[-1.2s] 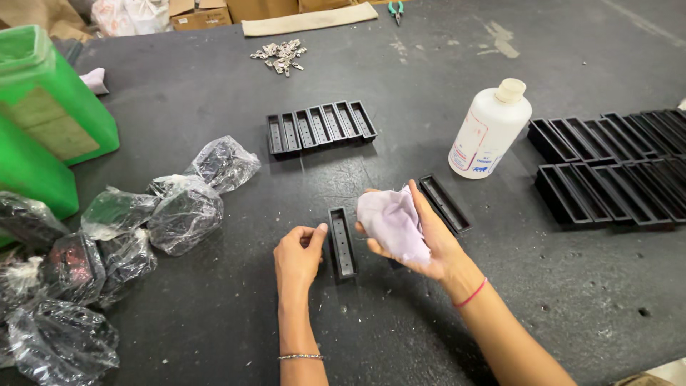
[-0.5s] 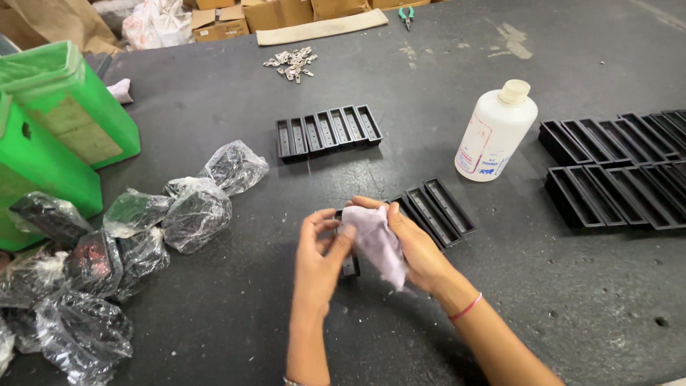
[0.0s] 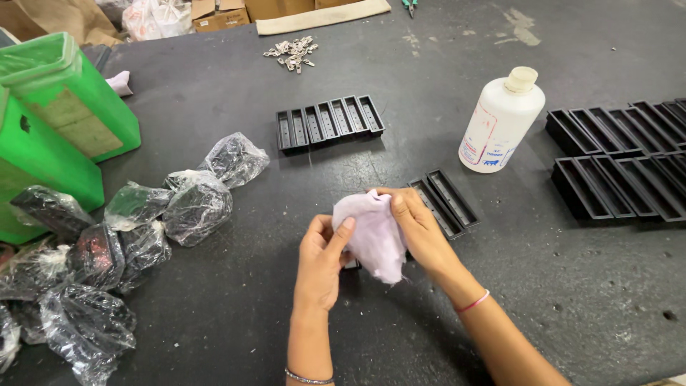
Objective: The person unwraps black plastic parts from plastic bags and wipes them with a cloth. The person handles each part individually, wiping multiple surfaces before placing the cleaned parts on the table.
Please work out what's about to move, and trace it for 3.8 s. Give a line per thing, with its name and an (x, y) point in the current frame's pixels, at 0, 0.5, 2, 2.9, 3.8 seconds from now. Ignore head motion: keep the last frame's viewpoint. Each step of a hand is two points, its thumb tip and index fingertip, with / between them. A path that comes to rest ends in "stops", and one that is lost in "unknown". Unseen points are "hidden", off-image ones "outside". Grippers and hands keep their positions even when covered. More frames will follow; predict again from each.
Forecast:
pale lilac cloth: (372, 234) (358, 242) (387, 223) (387, 213) (396, 202)
left hand: (347, 223)/(345, 223) (338, 220)/(320, 212) (358, 223)/(350, 207) (343, 224)/(331, 229) (339, 210)/(349, 200)
right hand: (393, 197)/(372, 192) (373, 225)/(368, 194) (383, 207)/(385, 197) (394, 204)/(388, 197) (403, 197)/(399, 185)

